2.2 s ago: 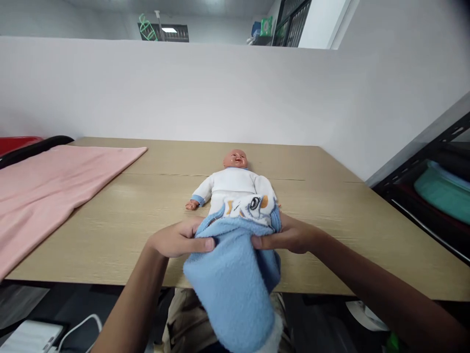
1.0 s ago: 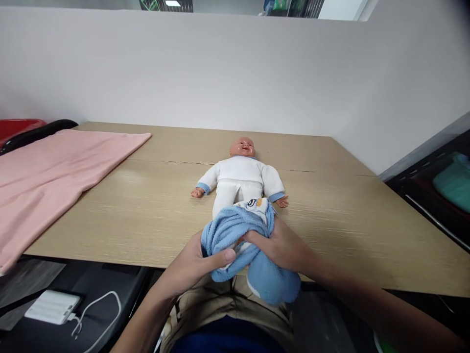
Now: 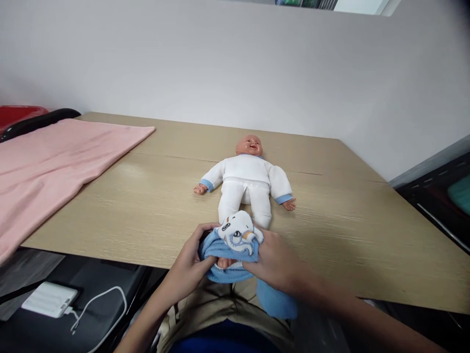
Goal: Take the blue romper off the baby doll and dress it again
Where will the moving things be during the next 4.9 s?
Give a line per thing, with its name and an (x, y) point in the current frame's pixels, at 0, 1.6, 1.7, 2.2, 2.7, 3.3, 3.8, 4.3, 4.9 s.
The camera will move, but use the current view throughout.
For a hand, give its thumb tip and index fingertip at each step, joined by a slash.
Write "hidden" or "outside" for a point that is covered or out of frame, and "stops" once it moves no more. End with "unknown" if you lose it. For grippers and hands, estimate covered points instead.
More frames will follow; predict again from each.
blue fleece romper: (239, 253) (260, 225) (265, 226) (264, 229) (260, 227) (264, 217) (271, 231) (277, 243) (275, 256)
left hand: (217, 253)/(221, 229) (242, 207)/(240, 181) (261, 226)/(264, 194) (262, 209)/(266, 203) (260, 217)/(269, 212) (260, 228)/(260, 224) (266, 236)/(275, 223) (266, 243)/(276, 221) (272, 250)/(281, 217)
right hand: (238, 258)/(228, 248) (268, 214)/(259, 203) (271, 219)/(264, 201) (290, 241)/(277, 226) (283, 248)/(271, 238) (275, 225)/(275, 211) (279, 243)/(270, 222) (283, 257)/(281, 256) (284, 275)/(282, 267)

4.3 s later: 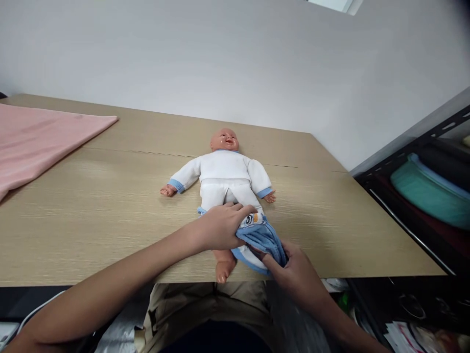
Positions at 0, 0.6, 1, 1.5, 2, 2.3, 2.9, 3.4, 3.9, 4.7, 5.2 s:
blue fleece romper: (256, 238) (254, 252) (251, 257) (252, 237) (247, 234) (242, 224) (240, 219) (232, 206) (226, 192) (230, 196) (231, 198)
baby doll in white bodysuit: (225, 183) (225, 183) (225, 183) (225, 183) (225, 183) (225, 183) (225, 183) (225, 183) (226, 173) (228, 176) (229, 179)
left hand: (245, 240)/(255, 216) (251, 246)/(259, 212) (250, 250)/(268, 219) (237, 243)/(267, 210) (234, 244)/(266, 207) (245, 237)/(253, 223) (223, 227)/(221, 208) (208, 180)/(206, 182) (211, 162)/(209, 169) (206, 174)/(210, 177) (200, 200)/(211, 182)
right hand: (261, 252)/(259, 251) (262, 269)/(261, 261) (254, 275)/(257, 259) (260, 244)/(256, 236) (251, 252)/(255, 239) (264, 230)/(265, 217) (263, 192)/(259, 202) (245, 179)/(246, 184) (239, 164)/(237, 169) (252, 176)/(246, 176) (255, 194)/(248, 185)

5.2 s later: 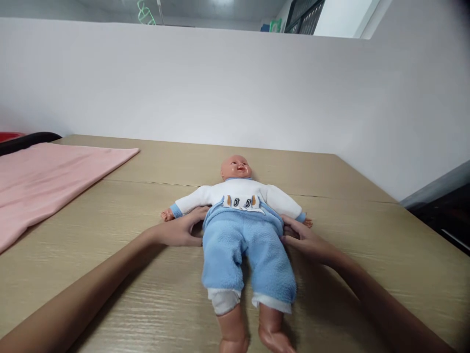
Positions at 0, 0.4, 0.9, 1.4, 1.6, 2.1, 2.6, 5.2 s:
blue fleece romper: (245, 241) (246, 236) (247, 241) (247, 238) (245, 243) (243, 243) (236, 235) (236, 242)
left hand: (208, 243)/(221, 220) (214, 221)/(216, 218) (215, 222)/(221, 214) (209, 203)/(218, 201) (213, 208)/(216, 206) (210, 200)/(212, 203) (208, 203)/(207, 205) unknown
right hand: (276, 238)/(267, 223) (275, 217)/(266, 212) unknown

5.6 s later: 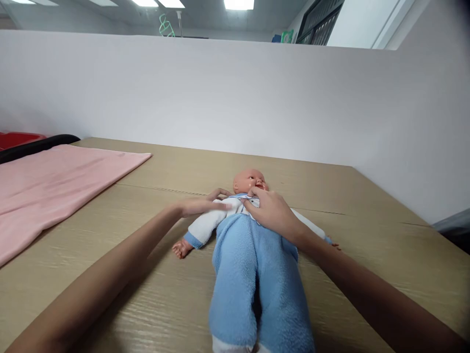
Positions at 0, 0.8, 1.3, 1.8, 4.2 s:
baby doll in white bodysuit: (253, 232) (253, 232) (249, 233) (254, 234) (263, 234)
left hand: (231, 205)/(233, 199) (229, 206)/(236, 195) (286, 224)/(288, 220) (294, 230)/(298, 227) (273, 204)/(285, 194)
right hand: (245, 198)/(247, 200) (306, 237)/(304, 225) (322, 250)/(319, 232) (300, 221)/(312, 212) (281, 195)/(272, 194)

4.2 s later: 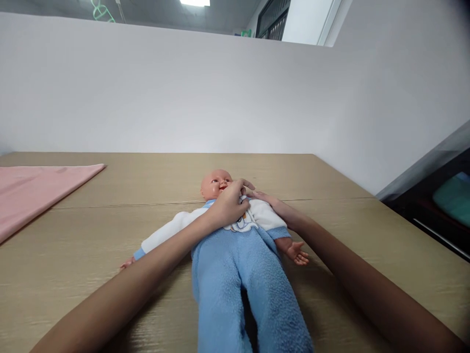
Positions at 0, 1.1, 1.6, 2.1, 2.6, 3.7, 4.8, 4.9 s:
blue fleece romper: (239, 265) (238, 270) (243, 275) (239, 273) (242, 271) (236, 265) (214, 282) (209, 281)
baby doll in white bodysuit: (234, 236) (231, 239) (236, 241) (232, 240) (234, 239) (231, 236) (209, 233) (202, 232)
left hand: (242, 202)/(253, 190) (244, 202)/(253, 201) (221, 241)/(229, 236) (202, 244)/(199, 253) (200, 242)/(195, 249) (284, 220)/(279, 203) (196, 159)/(206, 159) (179, 160)/(191, 161)
right hand: (248, 191)/(241, 192) (291, 228)/(287, 210) (284, 226)/(277, 217) (266, 238)/(259, 234) (264, 232)/(260, 230) (279, 227)/(293, 238) (264, 232)/(272, 243) (257, 233)/(260, 236)

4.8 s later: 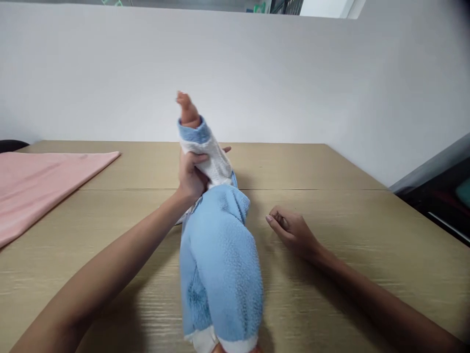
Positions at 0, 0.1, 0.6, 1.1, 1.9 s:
blue fleece romper: (219, 253) (215, 253) (164, 260) (161, 257) (160, 258)
baby doll in white bodysuit: (214, 211) (208, 210) (175, 207) stops
left hand: (204, 144)/(213, 145) (188, 145)/(199, 146) (126, 160)/(140, 162) (131, 161)/(144, 163) (130, 164)/(142, 167)
right hand: (267, 217)/(275, 227) (261, 217)/(263, 220) (193, 218)/(199, 205) (174, 206)/(185, 204) (170, 208)/(173, 206)

